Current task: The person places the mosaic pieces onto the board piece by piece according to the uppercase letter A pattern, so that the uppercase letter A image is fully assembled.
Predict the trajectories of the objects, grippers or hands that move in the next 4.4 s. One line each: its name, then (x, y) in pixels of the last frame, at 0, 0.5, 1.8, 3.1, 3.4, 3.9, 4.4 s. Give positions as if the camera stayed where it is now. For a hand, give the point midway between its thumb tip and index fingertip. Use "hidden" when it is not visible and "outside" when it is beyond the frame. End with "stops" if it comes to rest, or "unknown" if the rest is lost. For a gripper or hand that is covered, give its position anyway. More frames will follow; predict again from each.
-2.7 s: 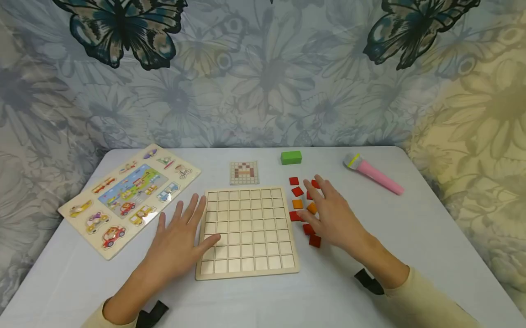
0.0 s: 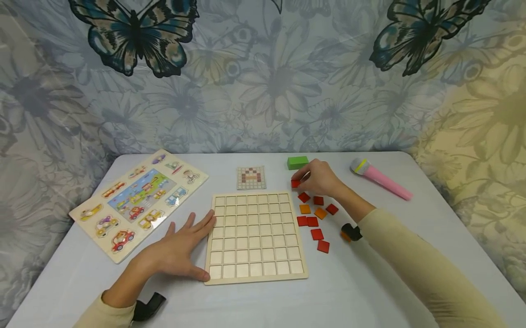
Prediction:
red square mosaic tile: (295, 183) (279, 188) (252, 198) stops
right hand: (302, 185) (286, 190) (259, 201) (259, 199) (267, 192) (293, 184) (326, 183)

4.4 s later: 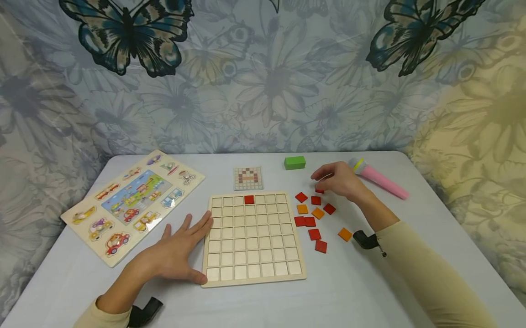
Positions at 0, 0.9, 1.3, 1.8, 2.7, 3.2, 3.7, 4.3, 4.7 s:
red square mosaic tile: (320, 190) (319, 188) (319, 187) (317, 187) (297, 190) (282, 195) (270, 204) (263, 207) (261, 208)
right hand: (322, 182) (327, 190) (327, 188) (325, 187) (304, 191) (290, 196) (277, 206) (271, 210) (268, 210)

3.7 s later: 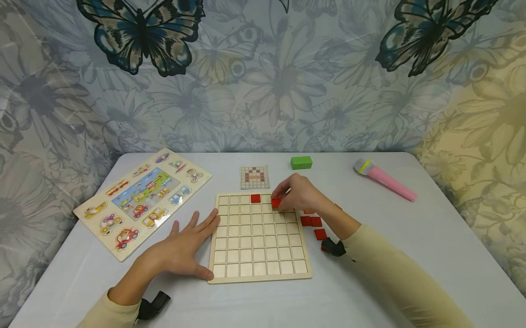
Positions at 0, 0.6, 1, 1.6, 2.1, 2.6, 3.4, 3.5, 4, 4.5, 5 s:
right hand: (283, 206) (277, 209) (274, 209) (274, 210) (279, 204) (295, 192) (315, 198) (315, 199) (316, 199) (313, 198) (313, 195)

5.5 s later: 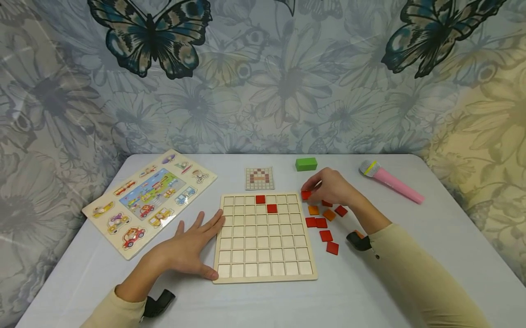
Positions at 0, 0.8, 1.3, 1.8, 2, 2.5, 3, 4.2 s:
red square mosaic tile: (306, 195) (287, 199) (273, 202) (260, 206) (257, 207) (250, 209) stops
right hand: (313, 197) (294, 201) (281, 205) (267, 208) (264, 209) (258, 211) (256, 212) (279, 205)

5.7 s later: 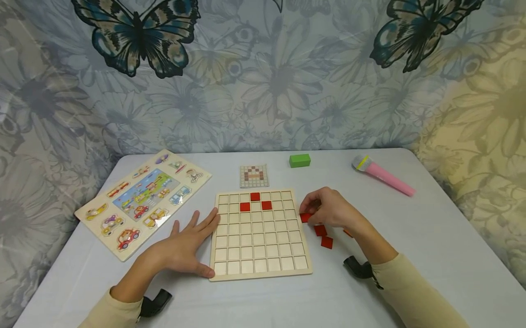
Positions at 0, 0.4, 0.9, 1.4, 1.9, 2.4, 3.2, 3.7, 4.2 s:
red square mosaic tile: (306, 218) (305, 217) (306, 218) (305, 216) (303, 214) (298, 214) (281, 213) stops
right hand: (313, 219) (315, 219) (315, 219) (316, 218) (312, 215) (307, 216) (291, 216) stops

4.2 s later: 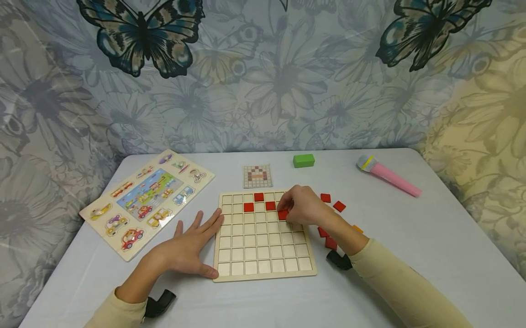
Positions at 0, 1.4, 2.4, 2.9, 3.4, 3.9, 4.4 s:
right hand: (292, 217) (307, 213) (329, 220) (328, 220) (326, 219) stops

